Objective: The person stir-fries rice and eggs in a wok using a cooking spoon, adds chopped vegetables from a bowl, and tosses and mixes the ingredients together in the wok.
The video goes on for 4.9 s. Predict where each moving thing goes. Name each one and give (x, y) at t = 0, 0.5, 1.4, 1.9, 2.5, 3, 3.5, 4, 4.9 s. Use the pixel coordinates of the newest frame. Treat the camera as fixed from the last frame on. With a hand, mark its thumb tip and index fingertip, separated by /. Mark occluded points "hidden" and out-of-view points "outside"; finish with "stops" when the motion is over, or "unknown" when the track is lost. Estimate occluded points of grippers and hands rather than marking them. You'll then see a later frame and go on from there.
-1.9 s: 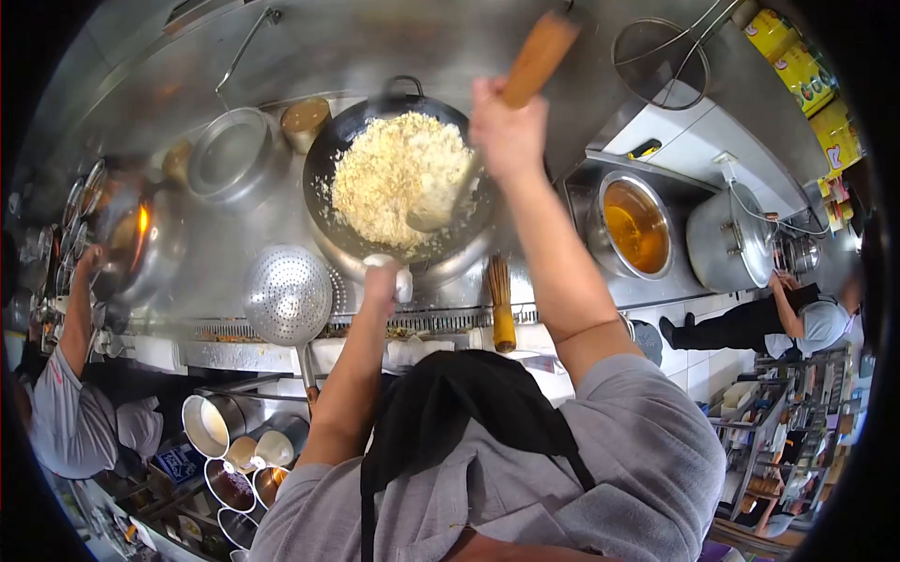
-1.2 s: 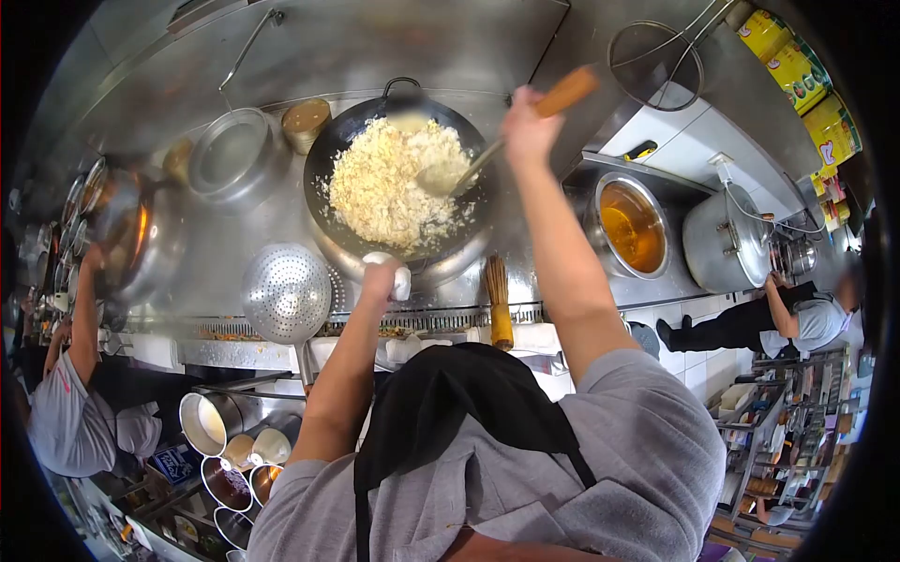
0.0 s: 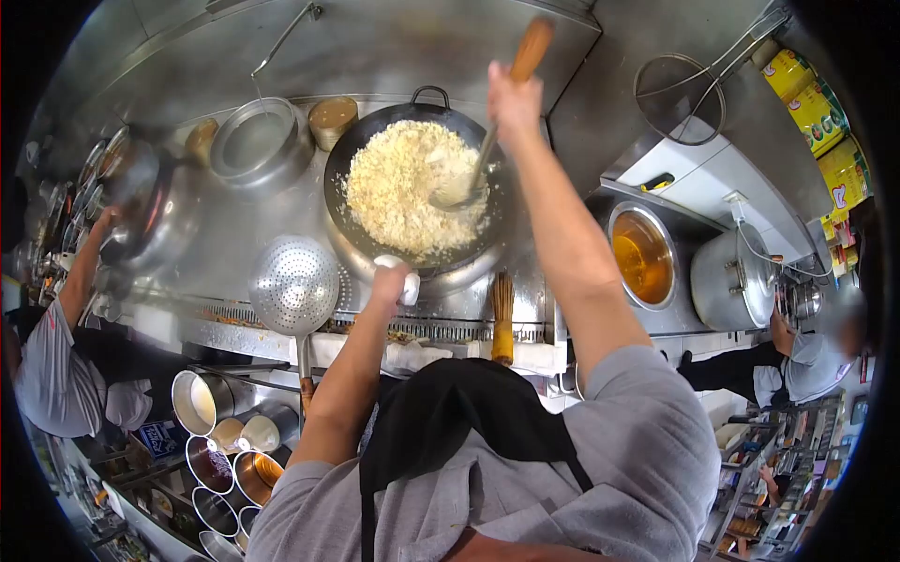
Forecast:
black wok: (418, 185) (414, 185) (409, 190) (410, 189) (396, 244) (403, 244) (410, 223) (405, 194) (408, 189)
metal ladle with wooden handle: (492, 136) (505, 130) (451, 112) (436, 127) (527, 71) (495, 126) (464, 141) (519, 72) (437, 119)
white cloth: (402, 277) (400, 278) (399, 277) (400, 275) (390, 345) (384, 337) (392, 326) (401, 281) (407, 278)
left hand: (407, 269)/(407, 272) (407, 267)/(407, 266) (406, 267)/(405, 267) (405, 266)/(405, 266) (397, 325)/(395, 321) (395, 328)/(392, 324) (399, 324)/(398, 318) (409, 269)/(409, 270) (414, 266)/(414, 270)
right hand: (491, 70)/(494, 84) (536, 66)/(536, 79) (451, 44)/(460, 61) (460, 64)/(461, 83) outside (502, 16)/(504, 43) (478, 62)/(483, 75) outside (410, 28)/(427, 52)

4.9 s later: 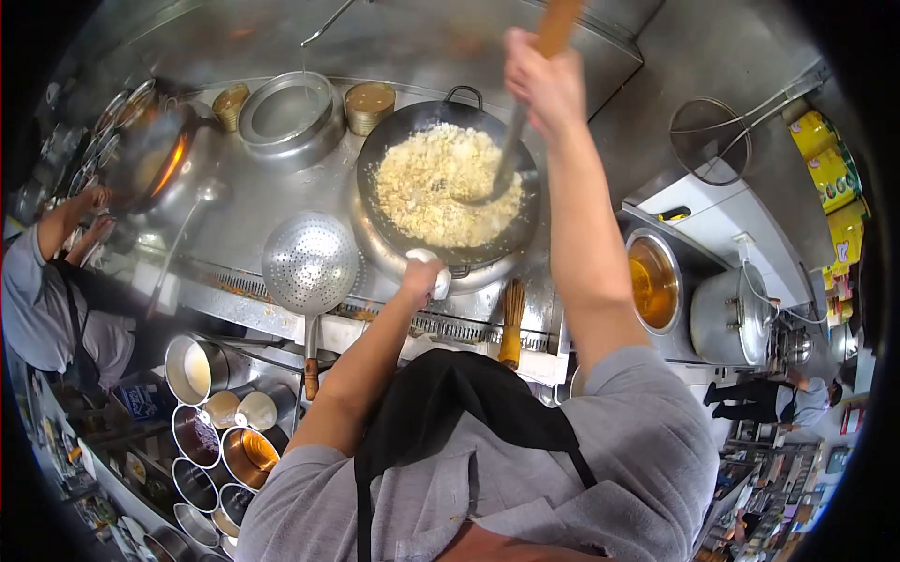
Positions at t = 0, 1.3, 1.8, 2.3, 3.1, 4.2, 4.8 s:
metal ladle with wooden handle: (516, 124) (515, 143) (521, 113) (515, 131) (482, 151) (463, 187) (458, 184)
white cloth: (433, 271) (430, 270) (428, 268) (426, 267) (425, 267) (422, 270) (345, 342)
left hand: (442, 260)/(440, 264) (442, 261)/(439, 259) (436, 265)/(432, 263) (436, 260)/(430, 262) (433, 259)/(430, 260) (429, 257)/(427, 263) (335, 332)/(344, 331)
right hand: (508, 34)/(518, 60) (548, 96)/(547, 106) (523, 44)/(531, 62) (542, 90)/(542, 103) (472, 91)/(491, 113) (480, 140)/(488, 159) (441, 115)/(458, 134)

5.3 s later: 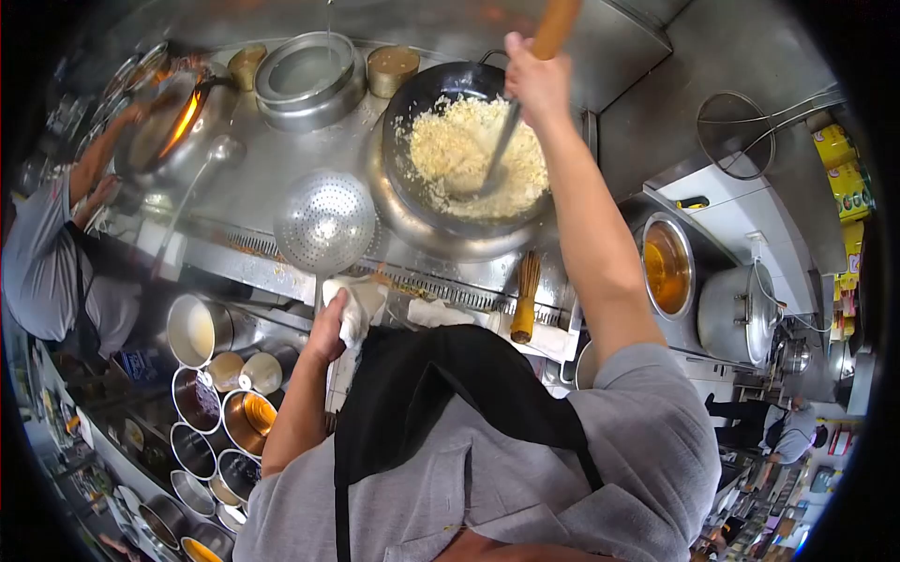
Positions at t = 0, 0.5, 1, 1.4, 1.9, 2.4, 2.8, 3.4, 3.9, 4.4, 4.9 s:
metal ladle with wooden handle: (512, 117) (574, 149) (611, 146) (637, 140) (537, 146) (526, 115) (599, 127) (605, 142) (618, 124) (602, 125) (603, 125)
white cloth: (357, 305) (413, 261) (448, 232) (435, 227) stops
left hand: (342, 288)/(354, 291) (405, 236)/(419, 246) (451, 216)/(451, 223) (448, 224)/(446, 219) (449, 224)/(445, 220) (447, 222)/(443, 221) (453, 221)/(448, 223) (455, 222)/(451, 223) (452, 218)/(447, 218) stops
right hand: (512, 38)/(517, 59) (602, 85)/(604, 101) (643, 92)/(640, 105) (678, 81)/(673, 97) (529, 80)/(538, 101) (508, 55)/(525, 73) (636, 61)/(637, 82) (648, 96)/(643, 112) (657, 83)/(655, 98) (633, 78)/(634, 92) (626, 82)/(628, 96)

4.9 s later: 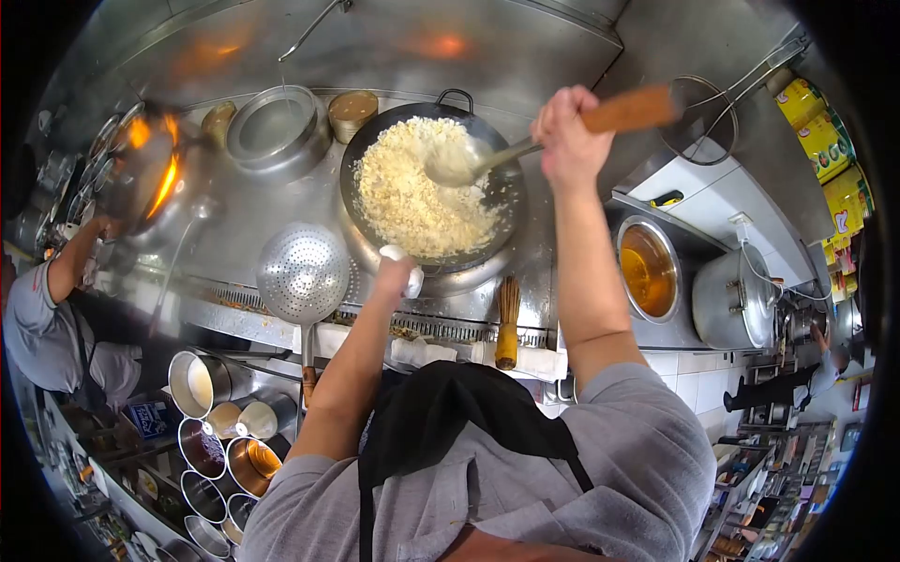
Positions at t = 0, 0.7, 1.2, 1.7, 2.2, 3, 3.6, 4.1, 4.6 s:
metal ladle with wooden handle: (529, 146) (559, 143) (498, 139) (540, 111) (482, 126) (481, 127) (467, 119) (466, 158) (507, 122)
right hand: (544, 96)/(551, 109) (580, 81)/(584, 98) (506, 90)/(514, 104) (562, 48)/(564, 62) (488, 70)/(497, 87) (465, 55)/(483, 80) (454, 51)/(465, 69) (478, 109)/(484, 123) (519, 42)/(522, 65)

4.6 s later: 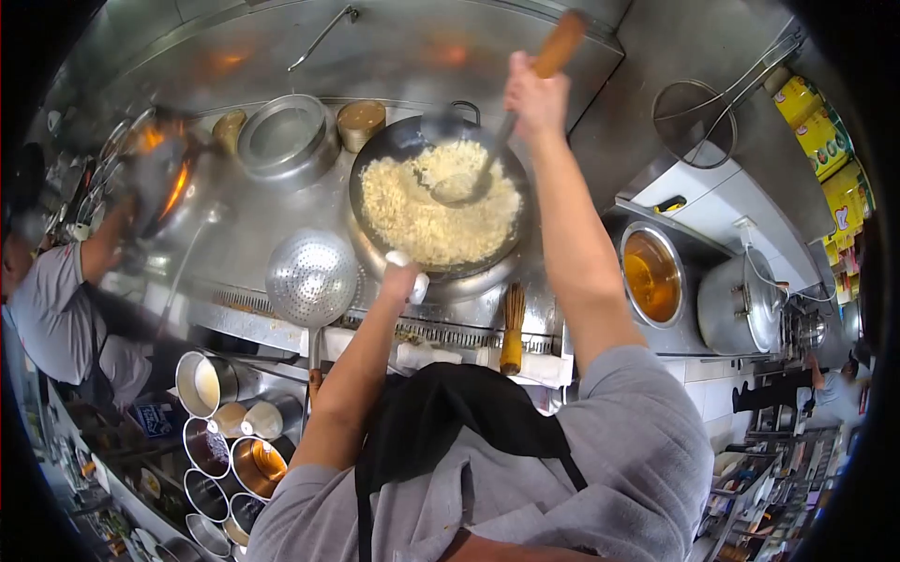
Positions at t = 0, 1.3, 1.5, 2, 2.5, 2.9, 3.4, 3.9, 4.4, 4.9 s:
black wok: (440, 194) (445, 193) (445, 194) (440, 194) (439, 196) (438, 196) (438, 196) (439, 196) (437, 196) (433, 233)
metal ladle with wooden handle: (506, 129) (521, 134) (504, 160) (551, 156) (467, 176) (458, 184) (467, 173) (437, 198) (449, 162) (536, 133)
white cloth: (412, 275) (413, 276) (413, 278) (413, 278) (414, 277) (415, 276) (416, 275) (414, 275) (415, 277) (415, 336)
left hand: (418, 265)/(415, 264) (418, 265)/(415, 266) (422, 267)/(418, 267) (420, 265)/(409, 264) (422, 266)/(417, 269) (419, 266)/(414, 262) (419, 266)/(415, 263) (419, 264)/(409, 262) (421, 271)/(411, 267) (423, 314)/(423, 310)
right hand: (516, 52)/(519, 74) (519, 66)/(529, 79) (505, 106)/(512, 122) (561, 94)/(568, 108) (452, 136)/(463, 142) (446, 132)/(459, 151) (434, 120)/(453, 135) (437, 182)/(454, 194) (422, 110)/(437, 127) (573, 0)/(578, 23)

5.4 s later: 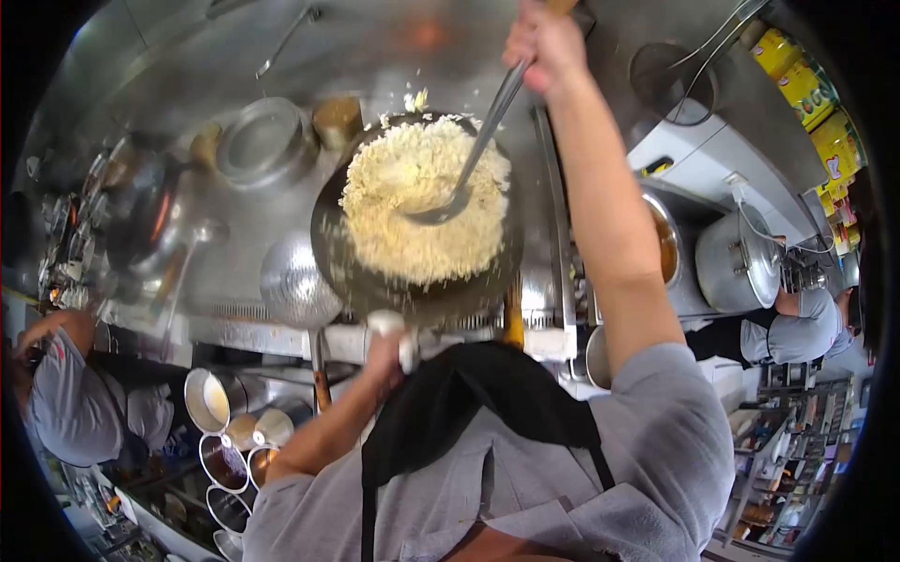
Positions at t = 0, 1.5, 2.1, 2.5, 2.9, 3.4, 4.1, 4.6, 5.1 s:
black wok: (416, 221) (420, 181) stops
metal ladle with wooden handle: (501, 104) (473, 165) (465, 144) (531, 135) (546, 134) (498, 140) (448, 169) (444, 155) (424, 164)
white cloth: (398, 336) (416, 267) stops
left hand: (403, 325)/(404, 322) (416, 257)/(417, 257) (422, 260)/(420, 254) (420, 254)/(419, 253) (419, 255)/(417, 257) (418, 254)/(412, 255) (422, 260)/(420, 261) (417, 251)/(413, 254) (420, 257)/(420, 259)
right hand: (523, 0)/(530, 23) (463, 88)/(473, 110) (464, 80)/(470, 96) (560, 69)/(557, 86) (580, 72)/(578, 87) (525, 75)/(524, 87) (442, 133)/(454, 152) (405, 100)/(426, 118) (426, 152)/(436, 168)

